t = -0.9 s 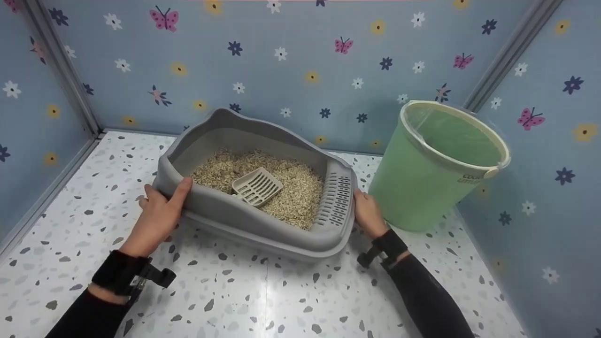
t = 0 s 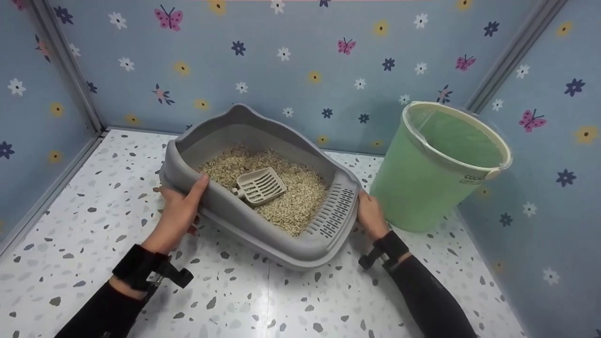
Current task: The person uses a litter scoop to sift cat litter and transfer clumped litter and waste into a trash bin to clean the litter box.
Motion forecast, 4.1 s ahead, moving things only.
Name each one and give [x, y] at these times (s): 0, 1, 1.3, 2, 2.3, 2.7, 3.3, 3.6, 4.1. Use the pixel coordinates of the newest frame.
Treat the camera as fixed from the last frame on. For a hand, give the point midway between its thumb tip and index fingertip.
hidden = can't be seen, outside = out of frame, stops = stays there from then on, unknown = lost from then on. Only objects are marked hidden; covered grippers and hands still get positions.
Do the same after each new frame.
left hand: [175, 174] [199, 186] [193, 175] [202, 187] [200, 177] [207, 188] [206, 182] stops
right hand: [351, 192] [352, 190] [353, 207] [345, 200] [343, 216] [334, 197] [334, 211] [332, 215] [330, 214]

